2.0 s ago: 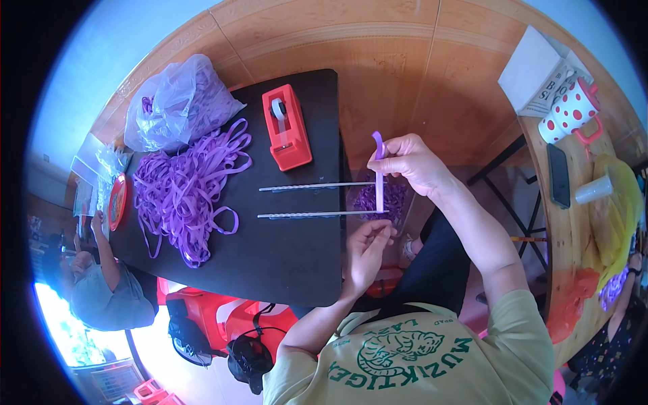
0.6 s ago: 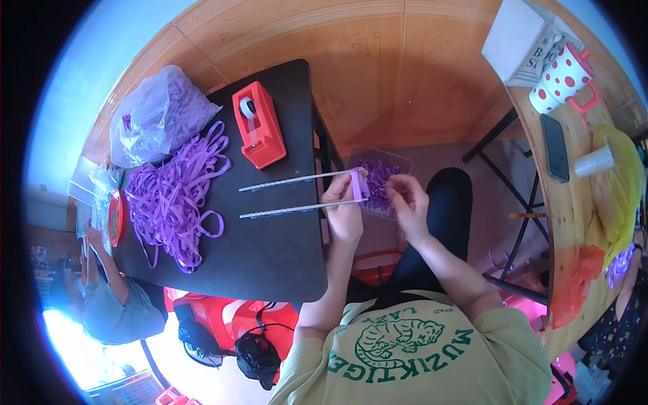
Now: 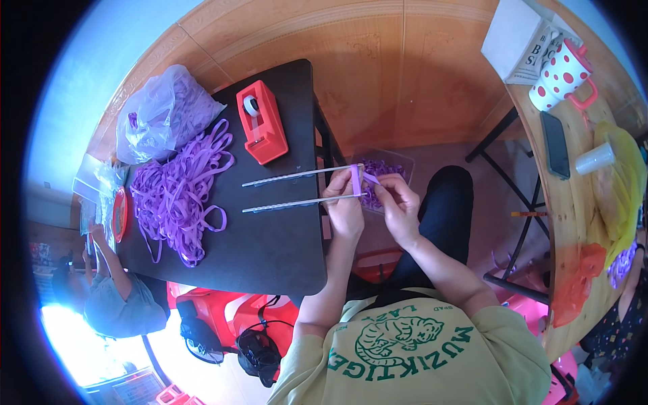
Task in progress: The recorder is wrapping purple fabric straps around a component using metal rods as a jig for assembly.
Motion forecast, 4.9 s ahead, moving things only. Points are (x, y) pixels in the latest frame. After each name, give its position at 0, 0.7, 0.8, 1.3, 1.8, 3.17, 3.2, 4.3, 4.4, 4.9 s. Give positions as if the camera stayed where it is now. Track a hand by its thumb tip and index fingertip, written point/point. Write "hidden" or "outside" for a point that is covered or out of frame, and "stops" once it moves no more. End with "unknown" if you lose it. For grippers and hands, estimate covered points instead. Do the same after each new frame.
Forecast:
purple fabric strap: (357, 181) (360, 181) (359, 181) (359, 180) (359, 182) (359, 181) (358, 182) (363, 189) stops
left hand: (356, 177)/(358, 167) (358, 175)/(359, 167) (358, 176)/(359, 167) (362, 180)/(364, 174) (363, 194)/(368, 188) (358, 203)/(362, 200) (358, 202)/(362, 200) (340, 194)/(367, 197) (340, 193)/(368, 196) (352, 200)/(364, 189)
right hand: (376, 192)/(376, 190) (374, 202)/(373, 198) (373, 203)/(372, 200) (379, 198)/(379, 195) (381, 209)/(380, 204) (384, 208)/(385, 201) (385, 208)/(385, 202) (258, 120)/(262, 129) (255, 119)/(256, 125) (273, 149)/(275, 152)

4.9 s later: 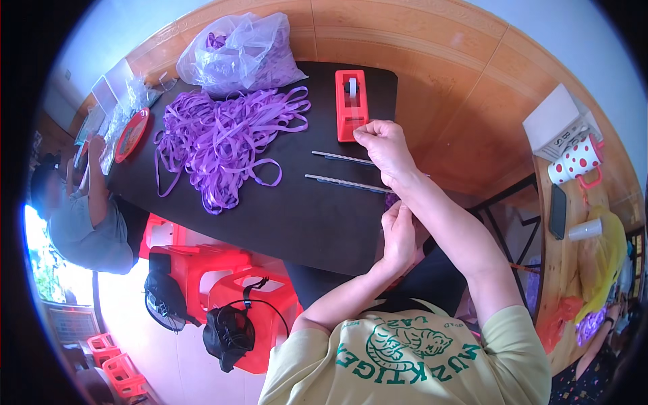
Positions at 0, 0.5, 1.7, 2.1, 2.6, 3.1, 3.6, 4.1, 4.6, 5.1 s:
small piece of clear tape: (354, 130) (390, 133) hidden hidden hidden hidden hidden hidden hidden hidden
left hand: (409, 202)/(421, 196) (408, 198)/(418, 203) (408, 183)/(411, 192) (409, 186)/(411, 194) (410, 196)/(413, 202) (410, 197)/(414, 199) (416, 196)/(419, 194) (418, 195)/(421, 192) (414, 195)/(417, 194) (412, 194)/(416, 193)
right hand: (355, 133)/(355, 136) (399, 142)/(397, 145) (425, 188)/(426, 190) (422, 196)/(419, 192) (412, 194)/(406, 194) (412, 188)/(400, 186) (425, 177)/(415, 178) (422, 183)/(423, 186) (427, 194)/(423, 189) (418, 186)/(409, 180)

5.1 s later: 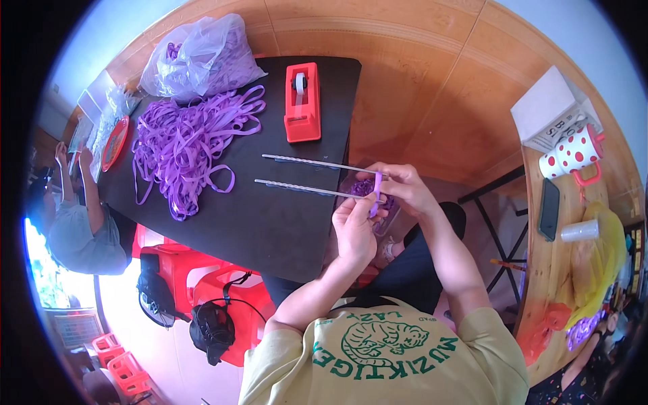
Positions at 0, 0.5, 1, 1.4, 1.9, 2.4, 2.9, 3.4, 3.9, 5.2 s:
purple fabric strap: (377, 192) (380, 194) (413, 190) hidden hidden hidden hidden hidden hidden hidden
purple fabric strap: hidden hidden hidden hidden (263, 203) (304, 244) (358, 289) (439, 303) (392, 233) (383, 191)
left hand: (370, 194)/(375, 194) (360, 205)/(375, 211) (407, 206)/(410, 202) (289, 241)/(292, 229) (325, 255)/(331, 249) (354, 280)/(359, 272) (224, 181)/(226, 176) (191, 142)/(191, 130) (396, 272)/(392, 241) (382, 195)/(384, 192)
right hand: (380, 185)/(370, 177) (398, 165)/(384, 157) (410, 168)/(410, 163) (403, 183)/(404, 176) (380, 234)/(374, 225) (367, 278)/(354, 255) (460, 335)/(451, 335) (459, 279)/(459, 283) (410, 241)/(408, 242) (381, 181)/(379, 173)

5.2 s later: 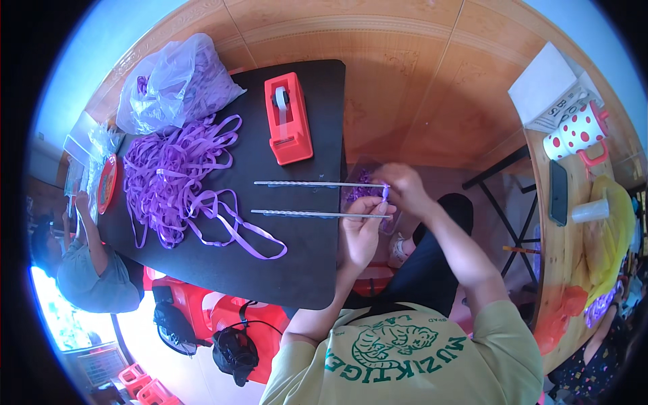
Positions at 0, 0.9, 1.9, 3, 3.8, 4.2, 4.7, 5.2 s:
purple fabric strap: (385, 198) (379, 219) (385, 216) (384, 157) (382, 198) stops
left hand: (384, 205)/(385, 202) (383, 205)/(386, 202) (382, 227)/(390, 222) (388, 92)/(389, 95) (375, 191)/(377, 175) (379, 190)/(384, 184) stops
right hand: (381, 186)/(377, 179) (369, 271)/(360, 269) (413, 231)/(414, 219) (375, 172)/(378, 174) (376, 179)/(377, 181) (376, 210)/(376, 211) (407, 212)/(408, 201) (376, 215)/(377, 202)

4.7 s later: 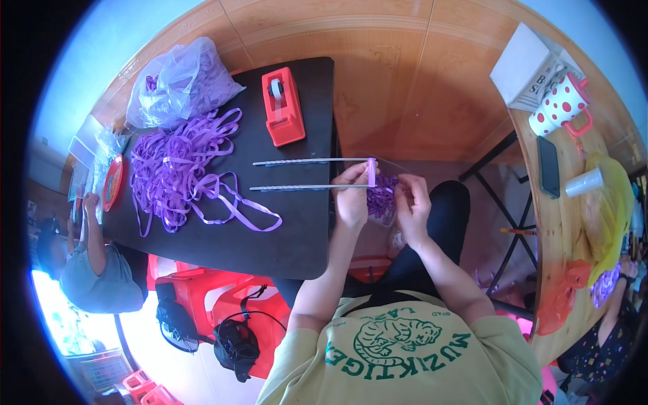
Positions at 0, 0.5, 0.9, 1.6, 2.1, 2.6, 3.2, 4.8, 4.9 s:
purple fabric strap: (372, 174) (371, 176) (371, 189) (371, 191) (373, 189) (372, 178) (372, 190) (376, 152) (376, 151)
left hand: (367, 170)/(372, 162) (368, 170)/(372, 163) (368, 170)/(372, 163) (371, 195)/(376, 190) (374, 198)/(378, 196) (375, 200)/(380, 203) (364, 248)/(365, 246) (373, 208)/(374, 197) (372, 193)/(372, 182)
right hand: (398, 191)/(399, 181) (370, 196)/(369, 183) (368, 245)/(366, 234) (371, 264)/(363, 246) (400, 210)/(400, 200) (378, 195)/(372, 183) (372, 205)/(370, 197) (368, 140)/(371, 146) (367, 137)/(371, 141)

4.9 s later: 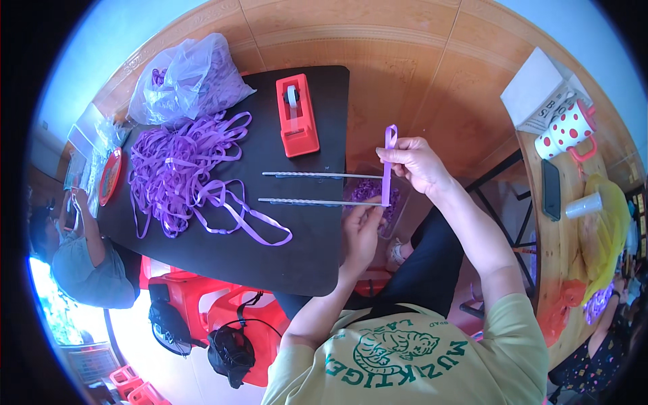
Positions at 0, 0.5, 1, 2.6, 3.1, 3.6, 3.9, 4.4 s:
purple fabric strap: (388, 169) (383, 190) (380, 193) stops
left hand: (380, 210)/(380, 198) (381, 187)/(374, 166) (377, 187)/(379, 180) (374, 186)/(378, 177) (375, 186)/(378, 177) (375, 186)/(377, 178) (375, 186)/(376, 177) (377, 198)/(380, 187)
right hand: (380, 154)/(384, 158) (376, 165)/(379, 170) (403, 205)/(403, 200) (387, 211)/(384, 199) (387, 210)/(388, 212) (386, 204)/(391, 205) (384, 208)/(386, 202) (382, 216)/(384, 213)

